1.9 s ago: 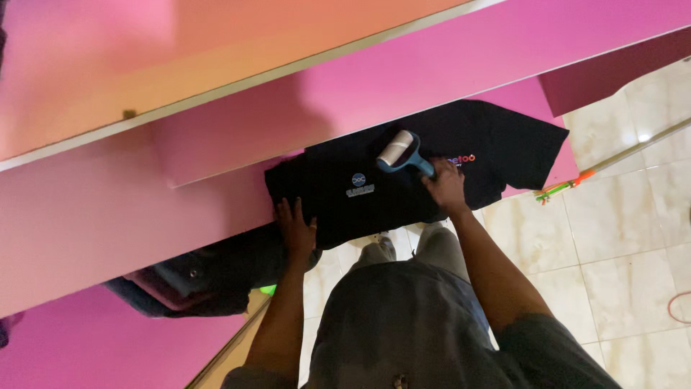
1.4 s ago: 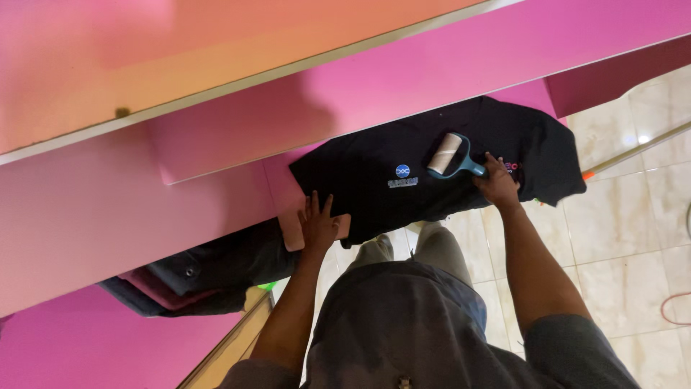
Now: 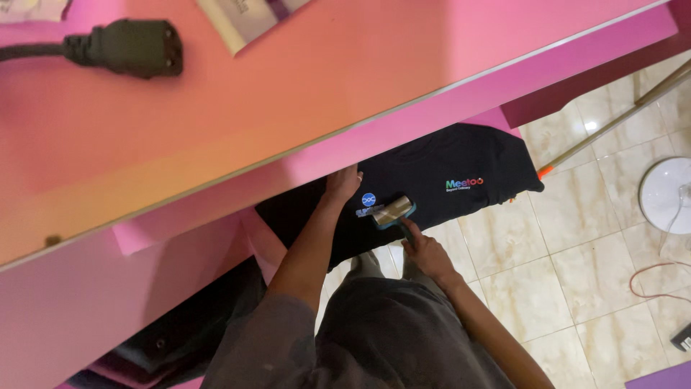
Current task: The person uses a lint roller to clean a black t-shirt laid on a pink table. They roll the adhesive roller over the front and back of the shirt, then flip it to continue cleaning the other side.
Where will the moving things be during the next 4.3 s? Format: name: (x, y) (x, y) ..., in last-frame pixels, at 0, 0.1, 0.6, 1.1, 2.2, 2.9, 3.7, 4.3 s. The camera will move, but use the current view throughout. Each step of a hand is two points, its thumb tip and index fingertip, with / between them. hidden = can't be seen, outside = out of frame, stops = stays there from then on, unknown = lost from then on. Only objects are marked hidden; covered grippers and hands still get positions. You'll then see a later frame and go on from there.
black t-shirt: (408, 189) (409, 188) (405, 185) (400, 195) (396, 197) (390, 198) stops
teal-handled lint roller: (397, 215) (397, 215) (396, 214) (363, 165) (318, 228) (271, 207) (267, 212) (287, 230)
left hand: (361, 175)/(353, 154) (364, 176)/(357, 150) (342, 193)/(330, 171) (294, 243)/(276, 218) (295, 266)/(286, 247) (296, 275)/(287, 257) (295, 278)/(285, 256) (291, 277)/(284, 255)
right hand: (404, 243)/(406, 217) (404, 245)/(406, 219) (403, 241)/(405, 216) (360, 179)/(363, 154) (336, 248)/(324, 221) (293, 227)/(280, 203) (287, 239)/(276, 210) (315, 249)/(295, 227)

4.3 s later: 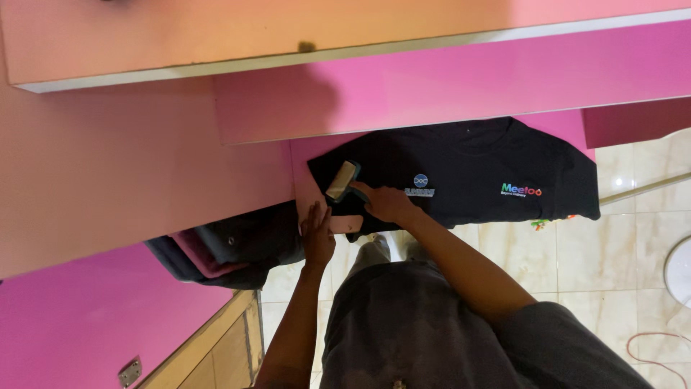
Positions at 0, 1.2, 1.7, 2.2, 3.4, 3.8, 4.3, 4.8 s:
teal-handled lint roller: (347, 183) (379, 198) (462, 238) (533, 190) (531, 166) (437, 161) (440, 170) (486, 216)
left hand: (328, 231)/(329, 208) (335, 193)/(335, 166) (378, 180)/(367, 165) outside outside (434, 313)/(428, 281) (398, 176)/(397, 171) (408, 156)/(404, 133)
right hand: (368, 209)/(354, 183) (404, 224)/(394, 198) (492, 270)/(484, 241) (549, 224)/(559, 198) (544, 195)/(553, 169) (453, 184)/(454, 159) (450, 196)/(455, 169) (495, 240)/(510, 222)

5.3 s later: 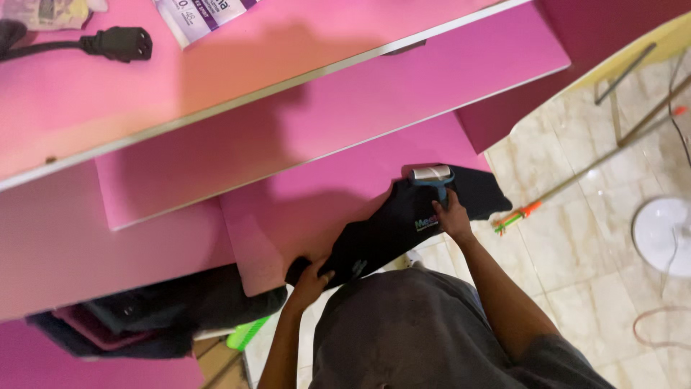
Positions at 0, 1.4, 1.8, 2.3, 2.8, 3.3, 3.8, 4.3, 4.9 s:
black t-shirt: (394, 227) (451, 224) (459, 239) (414, 267) (381, 263) (362, 274) (361, 274) (383, 281) (372, 238)
teal-handled lint roller: (434, 180) (428, 148) stops
left hand: (334, 271)/(332, 253) (535, 305)/(522, 260) (475, 252)/(472, 228) (332, 312)/(303, 287) (274, 338)/(261, 349) (238, 331)/(237, 313) (221, 351)/(221, 335) (247, 317)/(243, 307) (302, 281)/(282, 258)
right hand: (434, 199)/(446, 186) (496, 243)/(469, 213) (504, 315)/(467, 293) (501, 296)/(466, 280) (429, 259)/(415, 242) (424, 282)/(402, 264) (445, 244)/(440, 234) (448, 220)/(452, 214) (389, 255)/(392, 225)

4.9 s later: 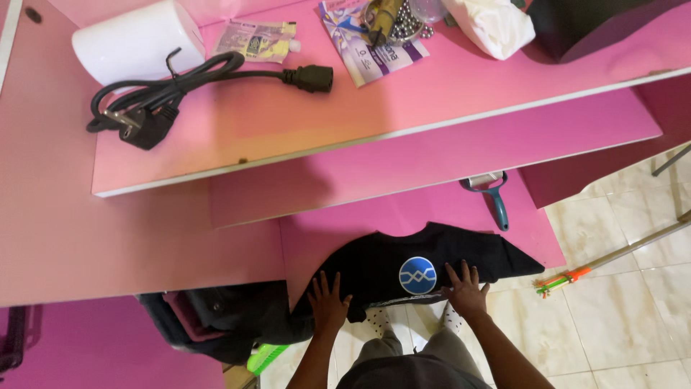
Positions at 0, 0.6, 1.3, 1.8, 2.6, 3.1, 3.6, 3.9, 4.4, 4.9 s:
black t-shirt: (410, 268) (408, 263) (396, 258) (404, 253) (408, 245) (413, 252) (406, 254) (408, 253) (417, 250) (419, 256)
teal-handled lint roller: (489, 189) (489, 189) (489, 189) (489, 189) (437, 206) (404, 244) stops
left hand: (352, 296)/(337, 271) (340, 276)/(323, 250) (327, 253)/(311, 229) (393, 285)/(380, 262) (407, 283)/(387, 262) (409, 289)/(390, 269) (405, 291)/(384, 271) (405, 291)/(386, 271) (389, 293)/(379, 284) (375, 303)/(354, 308)
right hand: (440, 287)/(446, 259) (433, 260)/(437, 233) (440, 242)/(446, 224) (474, 226)/(484, 208) (469, 234)/(456, 229) (465, 241)/(456, 223) (490, 224)/(493, 208) (495, 213)/(497, 206) (497, 259)/(491, 240) (509, 285)/(517, 293)

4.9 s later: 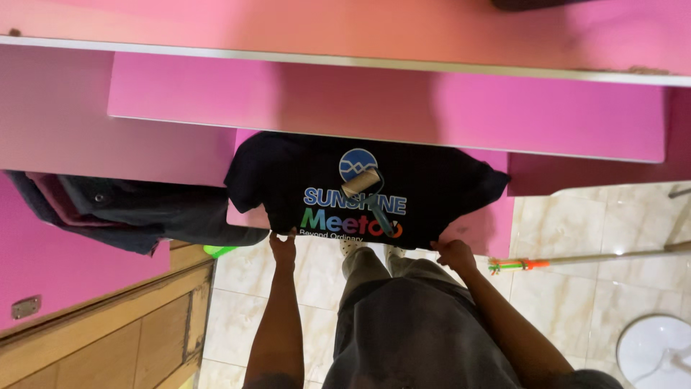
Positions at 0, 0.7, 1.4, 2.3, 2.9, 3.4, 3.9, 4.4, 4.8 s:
black t-shirt: (356, 192) (335, 184) (326, 178) (338, 169) (334, 166) stops
left hand: (296, 224)/(277, 224) (256, 213)/(256, 213) (269, 186)/(251, 153) (279, 172)/(261, 135) (275, 172)/(255, 136) (274, 174)/(255, 137) (274, 173)/(255, 136) (273, 176)/(255, 137) (256, 165)/(242, 137)
right hand: (433, 245)/(439, 254) (422, 232)/(420, 237) (373, 202)/(398, 172) (369, 131)/(381, 111) (446, 165)/(466, 173) (460, 162)/(465, 159) (411, 182)/(433, 162) (397, 171)/(425, 144) (382, 175)/(410, 147)

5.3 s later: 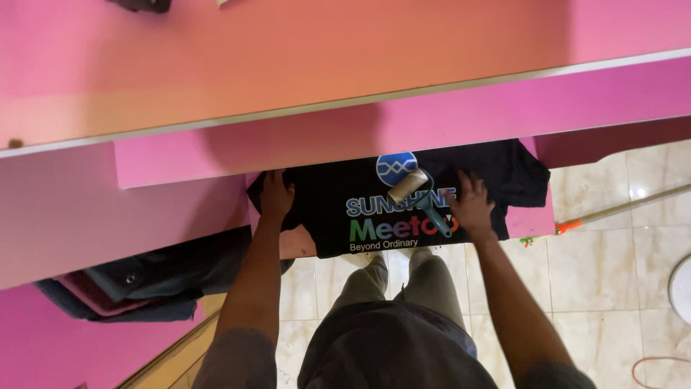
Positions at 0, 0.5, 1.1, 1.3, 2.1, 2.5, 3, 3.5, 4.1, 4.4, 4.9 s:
black t-shirt: (397, 199) (398, 198) (395, 198) (393, 197) (405, 196) (415, 195) (410, 191) (397, 193) (397, 195) (376, 202) (365, 201)
left hand: (291, 185)/(280, 169) (288, 179)/(283, 171) (331, 218)/(313, 188) (323, 215)/(306, 185) (400, 151)/(395, 144) (439, 158)/(434, 141) (433, 146)/(429, 134) (340, 226)/(327, 194) (344, 232)/(329, 210) (438, 313)/(455, 284) unknown
right hand: (441, 195)/(460, 173) (423, 222)/(436, 202) (417, 227)/(430, 211) (414, 231)/(426, 212) (414, 225)/(427, 207) (416, 225)/(428, 206) (442, 208)/(448, 196) (487, 202)/(511, 169) (467, 200)/(490, 167) (436, 223)/(447, 194) (433, 231)/(435, 199)

